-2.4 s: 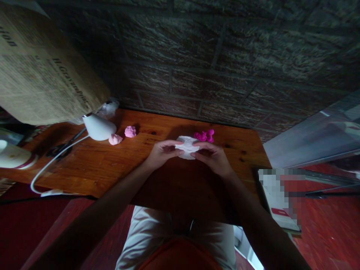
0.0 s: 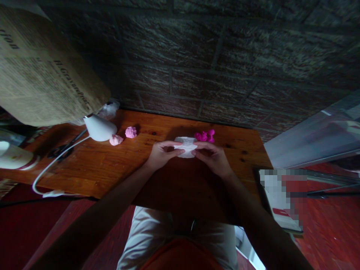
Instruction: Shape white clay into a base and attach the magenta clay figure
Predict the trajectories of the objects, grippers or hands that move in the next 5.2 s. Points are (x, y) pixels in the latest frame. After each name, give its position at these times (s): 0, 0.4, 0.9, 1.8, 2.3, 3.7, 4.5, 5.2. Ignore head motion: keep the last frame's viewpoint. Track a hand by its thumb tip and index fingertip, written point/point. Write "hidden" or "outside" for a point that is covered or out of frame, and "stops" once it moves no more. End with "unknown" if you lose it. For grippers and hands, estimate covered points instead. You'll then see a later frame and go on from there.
right hand: (193, 153)/(192, 146) (192, 153)/(192, 147) (193, 153)/(193, 148) (191, 155)/(191, 146) (192, 154)/(191, 148) (192, 152)/(194, 135) (191, 154)/(191, 143) (191, 153)/(192, 139)

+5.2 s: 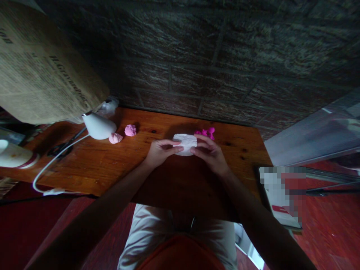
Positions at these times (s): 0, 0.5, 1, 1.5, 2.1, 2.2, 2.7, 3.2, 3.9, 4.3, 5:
white clay slab: (185, 144) (186, 141) (184, 142) (187, 139) (188, 138) (189, 139) (185, 145) (185, 151) (186, 153) (187, 150) (185, 148)
left hand: (183, 150)/(181, 144) (184, 150)/(182, 145) (182, 148)/(181, 143) (183, 149)/(180, 134) (176, 149)/(178, 139) (174, 146)/(176, 133) (182, 146)/(181, 142) (185, 150)/(182, 151) (186, 151)/(181, 153) (183, 149)/(182, 148) (182, 147)/(180, 146)
right hand: (191, 151)/(192, 137) (189, 149)/(190, 134) (194, 144)/(195, 132) (196, 143)/(192, 150) (203, 144)/(195, 141) (201, 144)/(197, 141) (192, 147)/(190, 146) (189, 149)/(190, 153) (189, 151)/(189, 152) (192, 150)/(190, 150) (195, 148)/(192, 146)

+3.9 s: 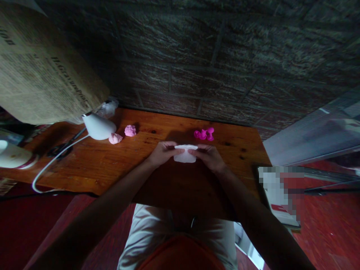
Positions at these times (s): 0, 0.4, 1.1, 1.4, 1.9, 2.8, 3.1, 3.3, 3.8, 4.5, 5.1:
left hand: (185, 151)/(181, 153) (183, 149)/(182, 148) (182, 147)/(179, 146) (182, 148)/(180, 146) (182, 147)/(179, 146) (184, 150)/(180, 150) (186, 148)/(186, 147) (185, 148)/(185, 147) (183, 149)/(180, 144) (184, 149)/(183, 146) (185, 153)/(183, 151)

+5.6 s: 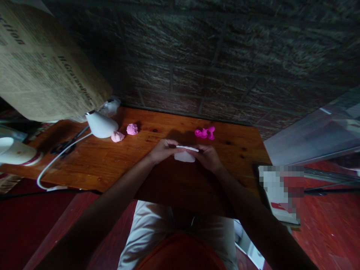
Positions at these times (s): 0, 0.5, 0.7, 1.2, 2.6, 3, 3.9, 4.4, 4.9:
left hand: (186, 150)/(182, 151) (186, 151)/(183, 150) (185, 150)/(182, 151) (186, 151)/(182, 152) (186, 152)/(186, 148) (186, 151)/(185, 149) (185, 154)/(184, 151) (184, 165)/(180, 132) (184, 166)/(181, 132)
right hand: (188, 151)/(186, 151) (188, 150)/(187, 150) (188, 150)/(187, 151) (189, 148)/(187, 147) (189, 149)/(186, 149) (187, 150)/(185, 148) (187, 165)/(187, 143) (187, 166)/(189, 139) (187, 167)/(189, 139)

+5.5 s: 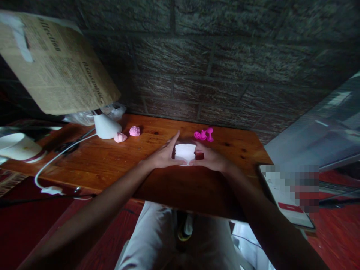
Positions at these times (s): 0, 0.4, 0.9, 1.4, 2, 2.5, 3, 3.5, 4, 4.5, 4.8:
white clay slab: (185, 153) (186, 154) (188, 140) (186, 137) (187, 140) (188, 140) (186, 141) (188, 140) (188, 141) (186, 145) (187, 146)
left hand: (185, 163)/(180, 133) (183, 163)/(180, 132) (186, 142)/(185, 146) (187, 144)/(184, 153) (187, 145)/(183, 152) (184, 138)/(181, 154) (185, 142)/(181, 148) (186, 140)/(179, 151) (187, 143)/(181, 151) (188, 149)/(186, 148) (187, 149)/(187, 146)
right hand: (189, 164)/(186, 142) (190, 161)/(194, 159) (189, 144)/(190, 147) (187, 143)/(188, 151) (186, 145)/(186, 152) (186, 147)/(188, 153) (189, 144)/(191, 151) (192, 141)/(193, 147) (192, 141)/(193, 148) (190, 142)/(189, 143) (190, 142)/(189, 144)

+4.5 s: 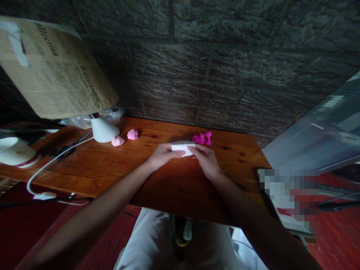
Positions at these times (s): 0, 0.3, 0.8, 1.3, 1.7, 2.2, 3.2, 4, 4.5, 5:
white clay slab: (184, 150) (185, 151) (182, 151) (182, 152) (182, 152) (181, 151) (182, 148) (186, 145) (187, 142) (186, 142)
left hand: (186, 154)/(185, 152) (185, 154)/(185, 150) (184, 150)/(184, 149) (185, 150)/(184, 148) (184, 151)/(183, 149) (183, 151)/(183, 147) (183, 147)/(182, 146) (182, 145)/(180, 152) (185, 146)/(183, 153) (184, 149)/(181, 153)
right hand: (188, 146)/(187, 148) (188, 146)/(188, 149) (186, 147)/(186, 151) (185, 149)/(185, 154) (185, 150)/(184, 151) (183, 152)/(182, 151) (180, 156)/(180, 152) (182, 155)/(183, 152) (185, 150)/(184, 151) (186, 148)/(185, 155)

